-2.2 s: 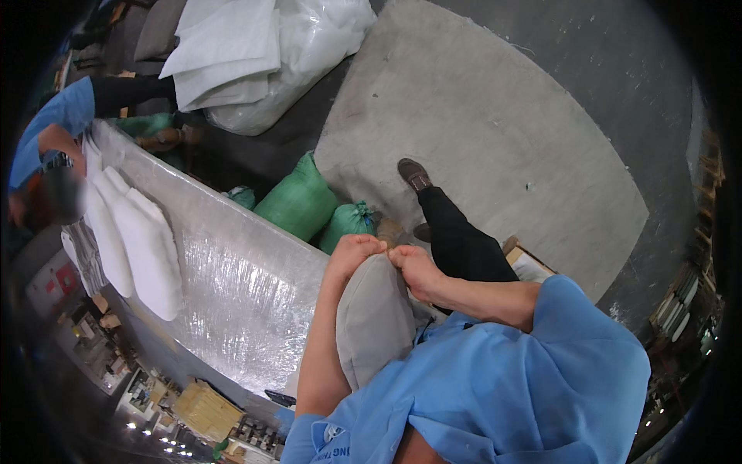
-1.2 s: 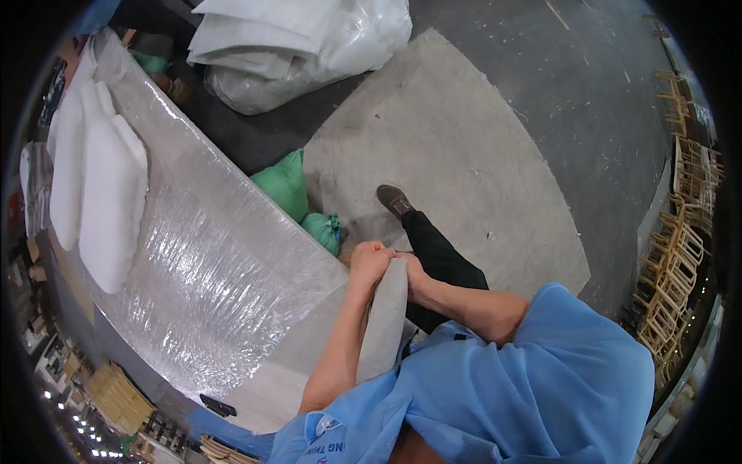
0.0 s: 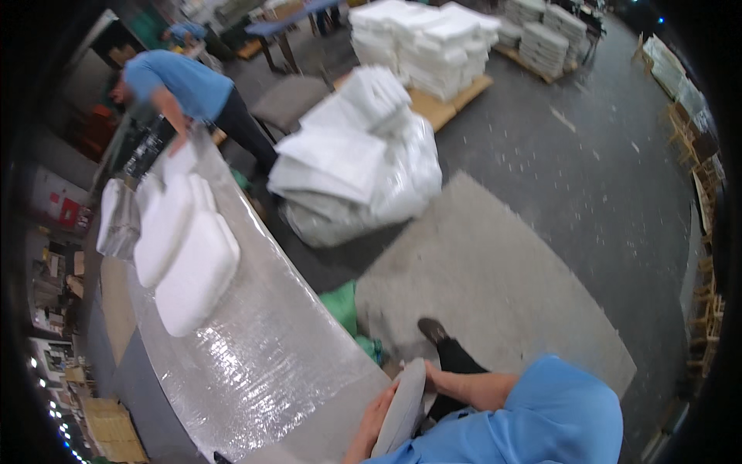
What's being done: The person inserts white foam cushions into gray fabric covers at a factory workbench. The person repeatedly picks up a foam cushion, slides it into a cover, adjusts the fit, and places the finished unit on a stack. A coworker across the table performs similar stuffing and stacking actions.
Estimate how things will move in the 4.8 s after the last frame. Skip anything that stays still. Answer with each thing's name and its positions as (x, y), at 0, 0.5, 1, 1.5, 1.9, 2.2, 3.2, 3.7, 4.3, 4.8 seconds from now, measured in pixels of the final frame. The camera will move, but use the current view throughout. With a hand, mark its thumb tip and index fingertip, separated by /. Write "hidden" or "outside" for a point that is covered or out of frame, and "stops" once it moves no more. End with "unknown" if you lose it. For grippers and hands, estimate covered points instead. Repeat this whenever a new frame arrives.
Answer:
foam cushion in gray fabric cover: (401, 413) (396, 411) (386, 417) (393, 404) (391, 410) (391, 411) (398, 414) (405, 416) (387, 434) (371, 458)
left hand: (391, 389)/(398, 382) (379, 407)/(377, 397) (364, 412)/(364, 409) (373, 429)/(366, 430) (362, 429)/(361, 428) (361, 428)/(361, 428) (364, 438)/(365, 440) (363, 439)/(367, 444) (356, 436)/(356, 440) outside/(289, 458)
right hand: (400, 358)/(394, 370) (385, 366)/(388, 371) (367, 386)/(370, 384) (377, 376)/(381, 362) (368, 380)/(376, 366) (370, 378)/(381, 366) (369, 379)/(377, 369) (374, 379)/(384, 371) (407, 438)/(381, 438) (393, 436)/(366, 428)

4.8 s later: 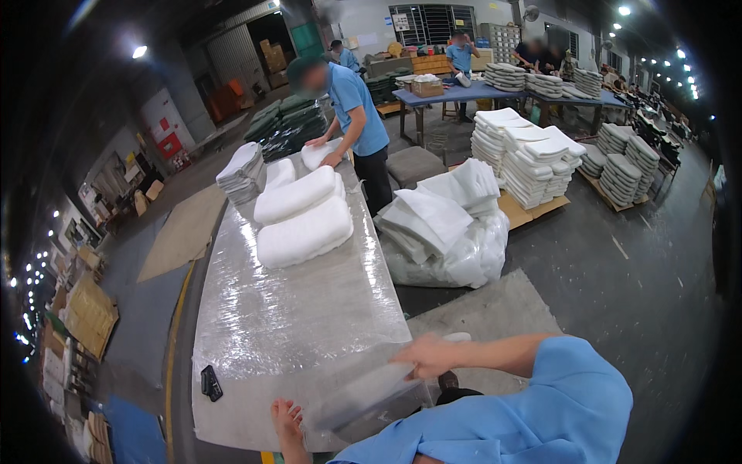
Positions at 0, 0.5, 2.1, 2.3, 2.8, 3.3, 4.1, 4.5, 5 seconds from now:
foam cushion in gray fabric cover: (377, 394) (357, 335) (398, 405) (401, 401) (396, 399) (398, 404) (411, 408) (417, 409) (398, 405)
left hand: (282, 396)/(284, 395) (315, 347)/(324, 348) (366, 394)/(362, 405) (363, 393)/(359, 403) (344, 391)/(342, 395) (345, 448)/(336, 444) (346, 448)/(346, 455) (347, 451)/(352, 460) (323, 436)/(331, 437)
right hand: (407, 377)/(390, 362) (388, 339)/(386, 315) (389, 369)/(392, 366) (387, 367)/(392, 364) (384, 362)/(387, 357) (424, 359)/(436, 367) (422, 363)/(441, 365) (420, 363)/(440, 366) (400, 340)/(412, 342)

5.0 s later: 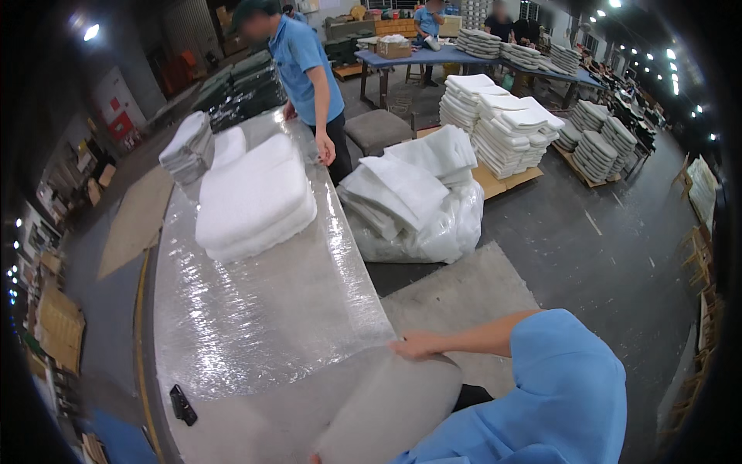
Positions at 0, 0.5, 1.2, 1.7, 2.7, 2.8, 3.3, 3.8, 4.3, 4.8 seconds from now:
foam cushion in gray fabric cover: (391, 412) (333, 366) (350, 376) (365, 364) (363, 366) (372, 362) (383, 365) (385, 375) (380, 380) (366, 374)
left hand: (315, 451)/(322, 449) (366, 451)/(320, 434) (378, 457)/(344, 426) (357, 424)/(358, 398) (350, 276)/(355, 277) (355, 274)/(360, 275) (347, 274)/(353, 277) (348, 293)/(356, 299) (342, 305)/(344, 300) (337, 295)/(343, 280)
right hand: (388, 343)/(399, 341) (348, 237)/(326, 254) (352, 268)/(344, 275) (360, 285)/(357, 280) (347, 285)/(356, 300) (351, 282)/(361, 299) (358, 294)/(365, 297) (364, 318)/(373, 318) (358, 325)/(365, 323) (345, 309)/(354, 313)

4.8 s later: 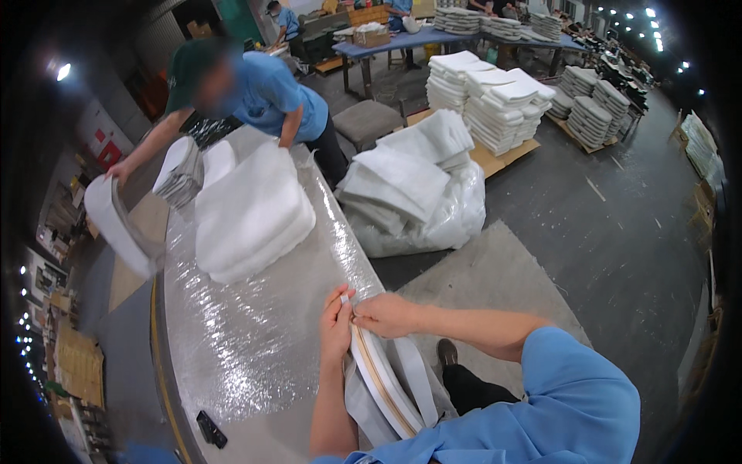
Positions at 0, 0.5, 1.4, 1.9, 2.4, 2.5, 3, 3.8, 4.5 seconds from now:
foam cushion in gray fabric cover: (386, 383) (397, 389) (375, 373) (350, 388) (354, 379) (368, 369) (362, 385) (363, 387) (370, 388)
left hand: (347, 307)/(351, 290) (353, 308)/(353, 292) (351, 428)/(359, 421) (329, 463)/(325, 445) (235, 353)/(246, 345) (247, 331)/(258, 323) (264, 350)/(275, 329) (288, 355)/(287, 352) (293, 276)/(309, 281)
right hand: (356, 322)/(366, 323) (368, 334)/(378, 330) (328, 297)/(333, 300) (353, 299)/(366, 298) (450, 376)/(454, 374) (451, 392)/(454, 387) (403, 392)/(415, 395) (286, 344)/(283, 343) (294, 344)/(294, 348)

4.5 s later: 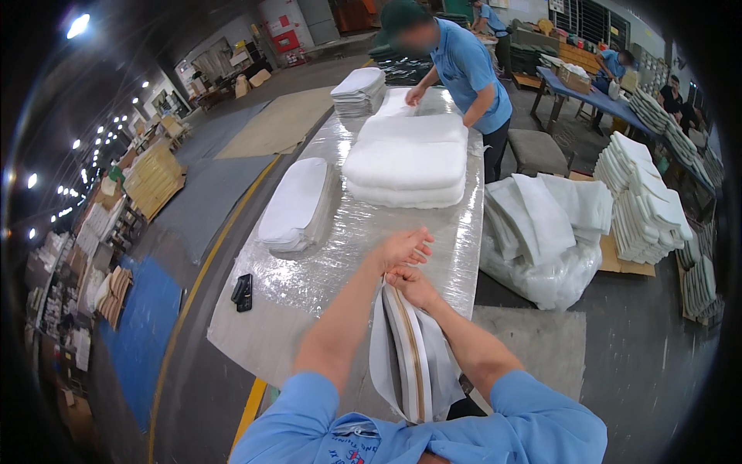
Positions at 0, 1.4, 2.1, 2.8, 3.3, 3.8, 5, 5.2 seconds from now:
foam cushion in gray fabric cover: (410, 351) (392, 345) (386, 355) (389, 360) (390, 348) (394, 344) stops
left hand: (427, 225)/(433, 239) (336, 397)/(363, 397) (298, 363)/(319, 357) (303, 373)/(308, 359) (308, 313)/(313, 305) (363, 252)/(374, 252) (380, 256)/(389, 257) (377, 262)/(383, 263)
right hand: (386, 276)/(382, 278) (439, 255)/(434, 257) (466, 299)/(462, 301) (464, 303)/(458, 307) (471, 339)/(467, 341) (438, 400)/(439, 394) (402, 272)/(403, 256) (392, 274)/(392, 250)

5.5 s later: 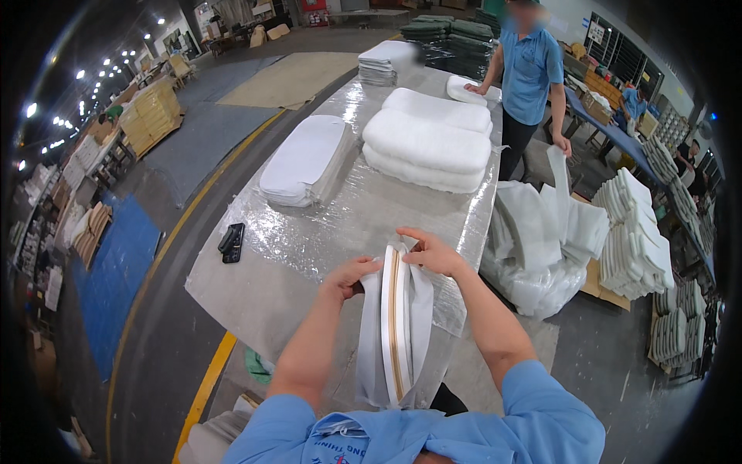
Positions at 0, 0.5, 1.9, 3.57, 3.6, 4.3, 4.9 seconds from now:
foam cushion in gray fabric cover: (394, 327) (388, 324) (406, 326) (390, 381) (393, 384) (401, 392) (397, 384)
left hand: (381, 258)/(385, 261) (391, 248)/(392, 231) (399, 237)/(406, 241) (288, 381)/(296, 378) (291, 389)/(298, 386) (376, 374)/(366, 351) (374, 356)/(361, 356)
right hand: (402, 260)/(397, 237) (394, 247)/(399, 241) (406, 231)/(397, 236) (471, 347)/(458, 340) (470, 350)/(457, 343) (423, 350)/(435, 348) (417, 344)/(421, 341)

